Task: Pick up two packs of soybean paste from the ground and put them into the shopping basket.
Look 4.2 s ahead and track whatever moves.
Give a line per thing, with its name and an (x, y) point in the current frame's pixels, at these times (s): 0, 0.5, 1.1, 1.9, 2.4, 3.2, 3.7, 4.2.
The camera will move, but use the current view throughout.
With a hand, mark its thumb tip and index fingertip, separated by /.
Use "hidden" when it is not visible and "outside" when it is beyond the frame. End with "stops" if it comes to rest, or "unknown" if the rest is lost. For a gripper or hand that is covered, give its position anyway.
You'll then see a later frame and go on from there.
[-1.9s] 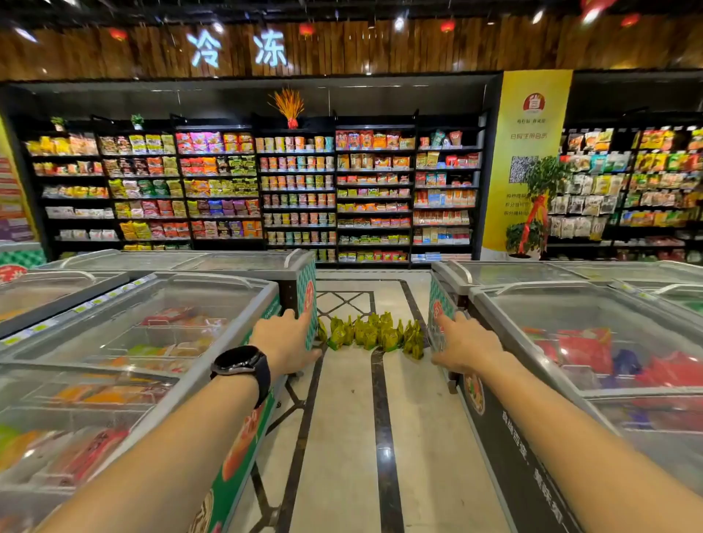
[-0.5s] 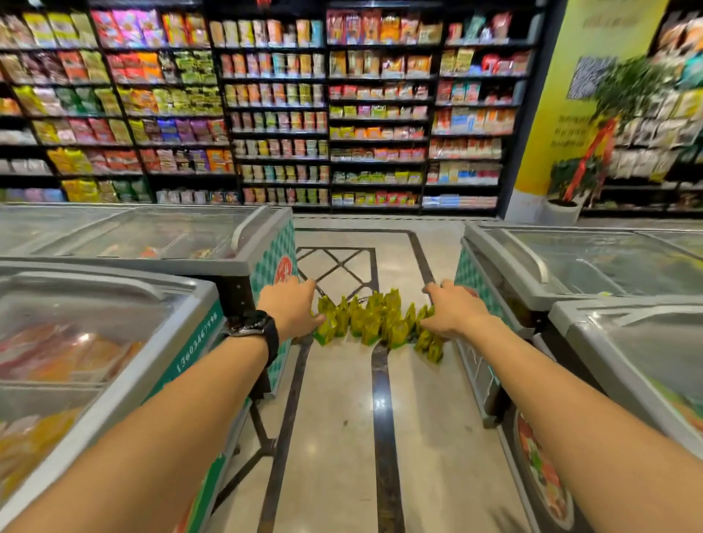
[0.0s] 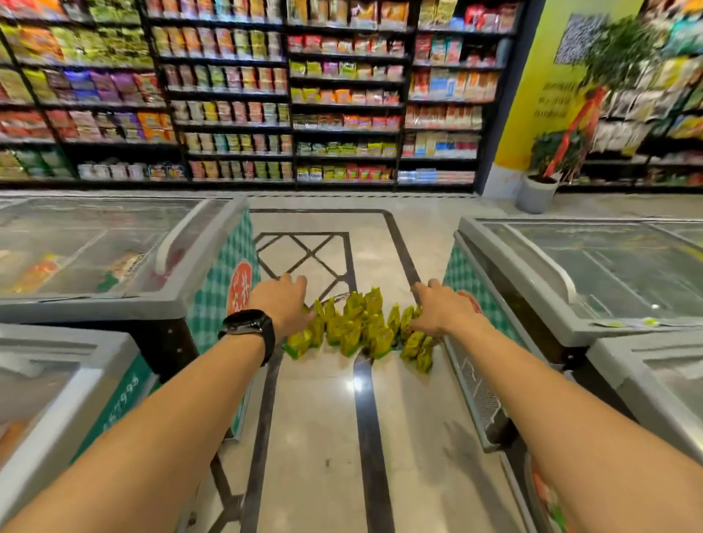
yellow-green soybean paste pouch: (351, 339) (351, 339) (351, 339) (339, 334) (334, 340) (332, 350) (332, 355) (332, 358)
yellow-green soybean paste pouch: (380, 342) (380, 342) (380, 342) (348, 343) (349, 342) (355, 343) (361, 347) (364, 351)
left hand: (317, 306)/(300, 283) (336, 242)/(324, 228) (327, 258)/(322, 249) (340, 318)/(338, 310) (338, 320)/(341, 311) (338, 334)/(332, 332) (329, 351)/(329, 338) (331, 351)/(329, 341)
right hand: (407, 324)/(413, 289) (386, 251)/(389, 235) (351, 265)/(356, 258) (346, 323)/(350, 323) (348, 325)/(350, 324) (351, 334)/(352, 332) (355, 336)/(357, 336) (357, 347)/(357, 339)

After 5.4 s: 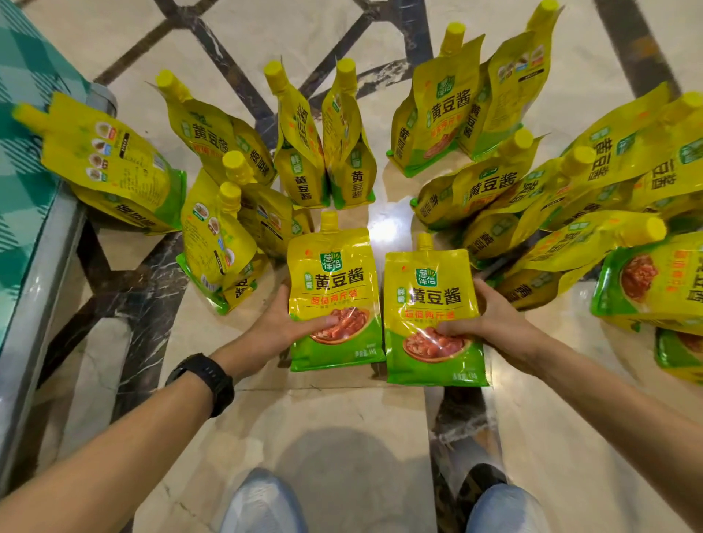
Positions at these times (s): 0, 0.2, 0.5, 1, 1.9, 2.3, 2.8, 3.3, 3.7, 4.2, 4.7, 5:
yellow-green soybean paste pouch: (334, 297) (338, 294) (345, 303) (339, 313) hidden hidden hidden hidden hidden hidden hidden hidden
left hand: (336, 323)/(315, 285) (340, 320)/(315, 277) (350, 330)/(333, 283) (350, 328)/(326, 300) unknown
right hand: (439, 333)/(443, 289) (440, 323)/(443, 305) (439, 312)/(436, 304) (429, 336)/(433, 306) unknown

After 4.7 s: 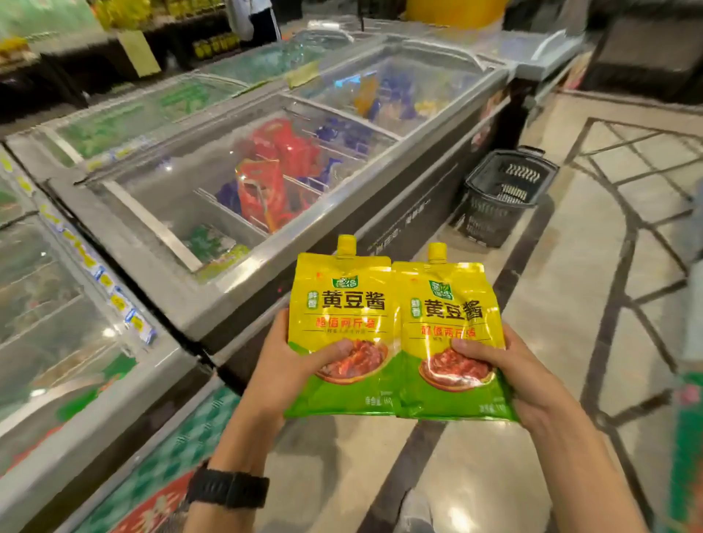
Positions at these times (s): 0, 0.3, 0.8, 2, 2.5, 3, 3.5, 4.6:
yellow-green soybean paste pouch: (343, 334) (451, 283) (529, 193) (576, 86) (550, 75) (548, 91) (523, 144) (479, 218)
yellow-green soybean paste pouch: (450, 339) (553, 301) (609, 219) (628, 91) (590, 86) (583, 97) (554, 147) (501, 205)
left hand: (353, 356)/(324, 314) (454, 298)/(417, 271) (527, 206)/(503, 197) (579, 91)/(551, 105) (552, 77)/(533, 92) (549, 94)/(534, 100) (526, 143)/(511, 148) (478, 220)/(476, 214)
right hand: (449, 351)/(449, 316) (547, 315)/(543, 288) (601, 232)/(611, 223) (625, 95)/(621, 110) (585, 92)/(593, 96) (581, 98)/(585, 107) (555, 141)/(559, 152) (499, 206)/(505, 205)

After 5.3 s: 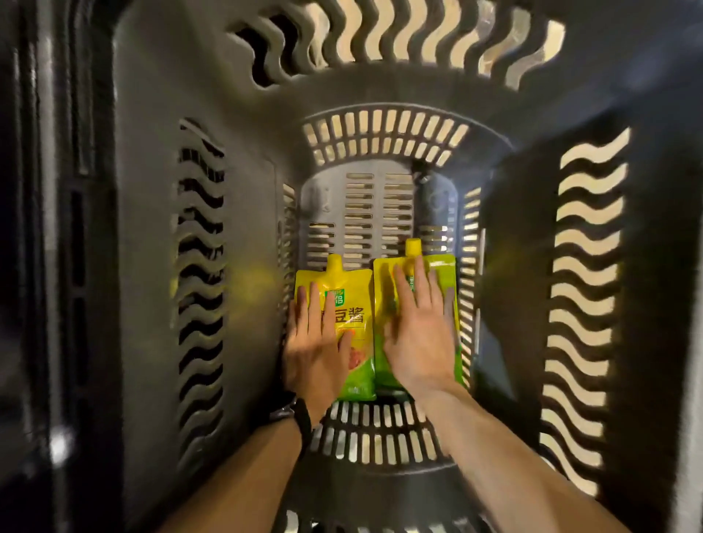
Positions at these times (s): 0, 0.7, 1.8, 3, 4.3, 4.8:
yellow-green soybean paste pouch: (336, 332) (332, 329) (396, 431) (396, 431) hidden hidden
yellow-green soybean paste pouch: (417, 324) (414, 329) (446, 364) (446, 364) hidden hidden
left hand: (347, 329)/(327, 296) (359, 311)/(357, 278) unknown
right hand: (390, 317)/(400, 263) (384, 304)/(392, 266) unknown

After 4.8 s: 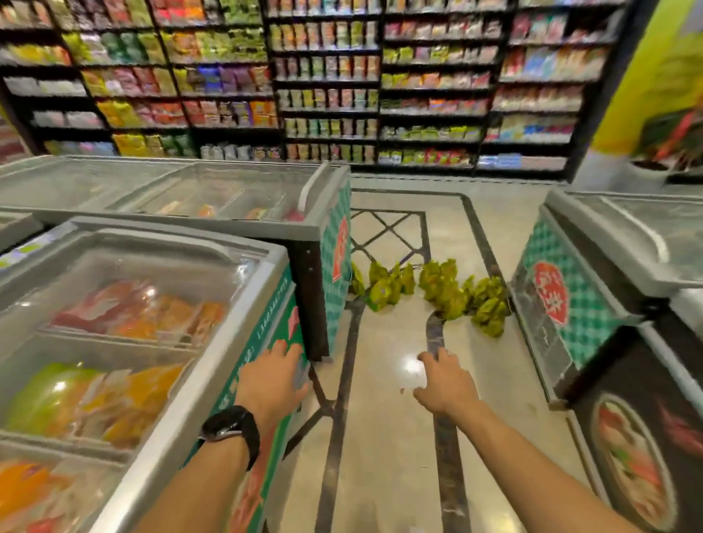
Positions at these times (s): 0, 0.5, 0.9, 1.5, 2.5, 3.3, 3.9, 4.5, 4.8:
left hand: (314, 375)/(302, 343) (378, 288)/(369, 269) (393, 247)/(388, 234) (373, 219)/(371, 209) (391, 220)/(386, 215) (395, 288)/(388, 273) (390, 289)/(384, 272) (371, 287)/(379, 284) (378, 290)/(382, 280)
right hand: (413, 386)/(419, 355) (440, 305)/(446, 286) (430, 262)/(434, 247) (417, 231)/(425, 222) (411, 223)/(413, 219) (393, 280)/(390, 273) (392, 281)/(387, 270) (394, 284)/(385, 278) (390, 282)/(388, 280)

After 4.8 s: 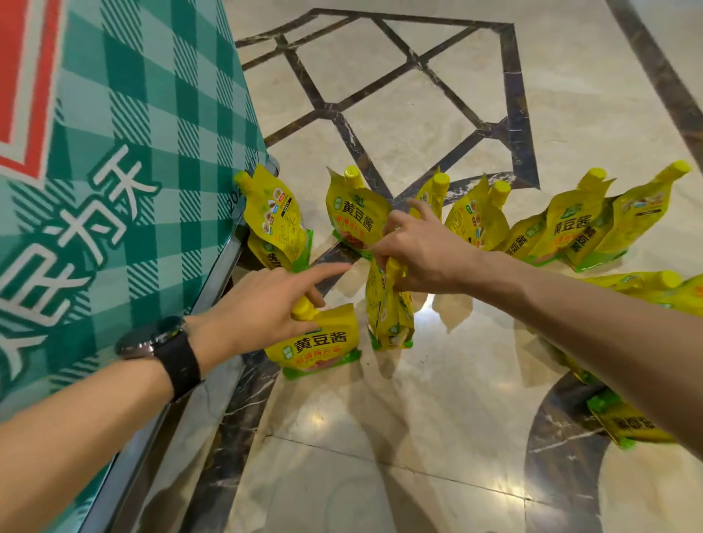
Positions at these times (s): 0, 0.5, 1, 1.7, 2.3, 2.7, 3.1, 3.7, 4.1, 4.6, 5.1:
yellow-green soybean paste pouch: (316, 340) (324, 322) (334, 324) (329, 331) (333, 357) (332, 356) (335, 355) (335, 358) (332, 381) (272, 468) hidden
yellow-green soybean paste pouch: (389, 303) (415, 322) (420, 318) (427, 328) (419, 321) (419, 350) (425, 353) (422, 371) (424, 378) (532, 503) hidden
left hand: (326, 324)/(353, 272) (338, 299)/(334, 285) (342, 303)/(342, 303) (324, 357)/(322, 316) (335, 365)/(330, 350) (334, 372)/(331, 347) (348, 374)/(328, 343) (346, 373)/(317, 345) (346, 401)/(319, 371) outside/(227, 441) unknown
right hand: (391, 278)/(386, 267) (393, 286)/(400, 281) (409, 299)/(412, 293) (436, 355)/(422, 316) (428, 342)/(417, 307) (426, 360)/(419, 338) (426, 368)/(423, 344) (419, 379)/(413, 354) (423, 387)/(416, 362) outside/(527, 485) unknown

